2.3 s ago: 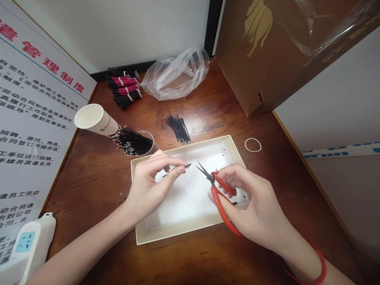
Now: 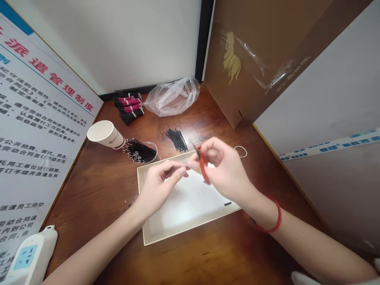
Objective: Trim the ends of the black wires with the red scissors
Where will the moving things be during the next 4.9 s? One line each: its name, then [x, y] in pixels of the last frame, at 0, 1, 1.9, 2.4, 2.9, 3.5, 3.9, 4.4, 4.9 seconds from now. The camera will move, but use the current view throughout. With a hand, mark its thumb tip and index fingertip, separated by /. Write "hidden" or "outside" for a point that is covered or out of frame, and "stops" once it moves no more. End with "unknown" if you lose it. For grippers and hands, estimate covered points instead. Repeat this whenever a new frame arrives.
red-handled scissors: [202, 161] [198, 142] [210, 187] stops
left hand: [186, 167]/[189, 171] [179, 162]/[179, 165] [182, 168]/[187, 171] stops
right hand: [183, 161]/[204, 155] [186, 146]/[197, 141] [204, 185]/[208, 186] [203, 187]/[208, 188] [205, 188]/[208, 190] stops

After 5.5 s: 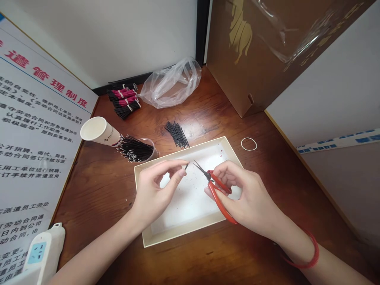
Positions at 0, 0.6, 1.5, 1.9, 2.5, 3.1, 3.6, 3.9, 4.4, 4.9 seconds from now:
red-handled scissors: [216, 187] [209, 177] [155, 137] [129, 149] [127, 142] [196, 196] [207, 170] [214, 182] [222, 183] [217, 188]
short black wire: [183, 170] [179, 180] hidden hidden hidden hidden hidden hidden hidden hidden
short black wire: hidden hidden hidden hidden hidden [164, 170] [182, 179] [177, 167] [181, 173] [179, 168]
short black wire: hidden hidden hidden hidden hidden [166, 173] [184, 180] [183, 184] hidden hidden
left hand: [184, 169]/[189, 164] [185, 172]/[184, 174] [188, 179]/[187, 187] [187, 179]/[188, 189] [187, 176]/[189, 184] [170, 164]/[179, 162] [191, 175]/[191, 191] [184, 168]/[187, 180] [185, 173]/[186, 174] [180, 170]/[184, 170]
right hand: [206, 185]/[215, 187] [187, 178]/[206, 168] [146, 144]/[153, 130] [134, 151]/[133, 145] [129, 147]/[132, 137] [193, 195]/[196, 198] [177, 180]/[204, 161] [187, 188]/[214, 172] [202, 182]/[212, 172] [208, 188]/[213, 188]

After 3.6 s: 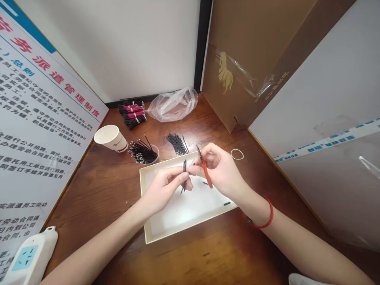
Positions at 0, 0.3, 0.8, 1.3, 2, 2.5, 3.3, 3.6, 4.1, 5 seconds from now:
red-handled scissors: [204, 166] [210, 175] [216, 178] [212, 185] stops
short black wire: [184, 176] [180, 166] [183, 171] stops
left hand: [192, 171]/[191, 187] [186, 166]/[187, 178] [186, 171]/[187, 171] stops
right hand: [182, 171]/[202, 161] [189, 180]/[210, 169] [200, 178]/[207, 170] [205, 184]/[209, 185] stops

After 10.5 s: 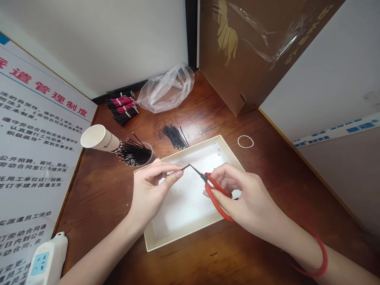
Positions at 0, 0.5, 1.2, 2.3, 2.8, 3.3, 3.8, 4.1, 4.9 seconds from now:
red-handled scissors: [213, 188] [215, 189] [214, 186] [213, 188] [214, 173] [201, 171] [208, 185] [207, 186] [213, 181]
left hand: [182, 172]/[185, 171] [181, 172]/[184, 171] [181, 170]/[183, 172] [182, 170]/[185, 174] [185, 171]/[187, 180] [180, 171]/[181, 172] [180, 169]/[184, 167] [181, 169]/[185, 169] [182, 171]/[183, 172]
right hand: [205, 186]/[212, 190] [206, 187]/[214, 189] [206, 184]/[213, 186] [207, 186]/[211, 186] [192, 178]/[211, 166] [187, 181]/[198, 167] [208, 184]/[206, 177] [208, 183]/[206, 179] [214, 179]/[212, 175]

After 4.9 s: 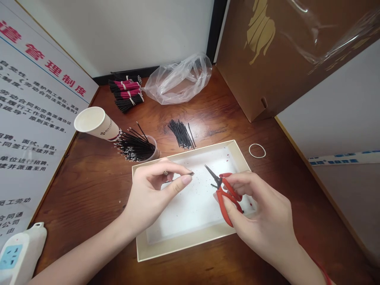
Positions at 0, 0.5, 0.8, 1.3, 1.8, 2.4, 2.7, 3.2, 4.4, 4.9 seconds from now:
red-handled scissors: [224, 192] [225, 191] [225, 191] [234, 202] [223, 128] [191, 125] [200, 149] [215, 170] [223, 177] [228, 164]
short black wire: [184, 175] [184, 192] [183, 189] [189, 194] [209, 115] hidden hidden hidden hidden hidden
short black wire: hidden hidden hidden hidden [171, 152] [172, 170] [177, 174] [182, 190] [189, 188] [193, 193]
left hand: [191, 176]/[193, 178] [191, 169]/[192, 173] [190, 168]/[194, 173] [191, 169]/[191, 175] [175, 154]/[178, 157] [182, 161]/[178, 164] [185, 166]/[182, 166] [186, 168]/[178, 168] [196, 194]/[187, 201] [173, 170]/[199, 175]
right hand: [225, 189]/[225, 186] [223, 190]/[224, 185] [222, 188]/[224, 185] [208, 190]/[225, 192] [205, 130]/[216, 126] [185, 122]/[191, 125] [168, 158]/[195, 144] [180, 185]/[207, 162] [179, 200]/[205, 172] [183, 180]/[207, 166]

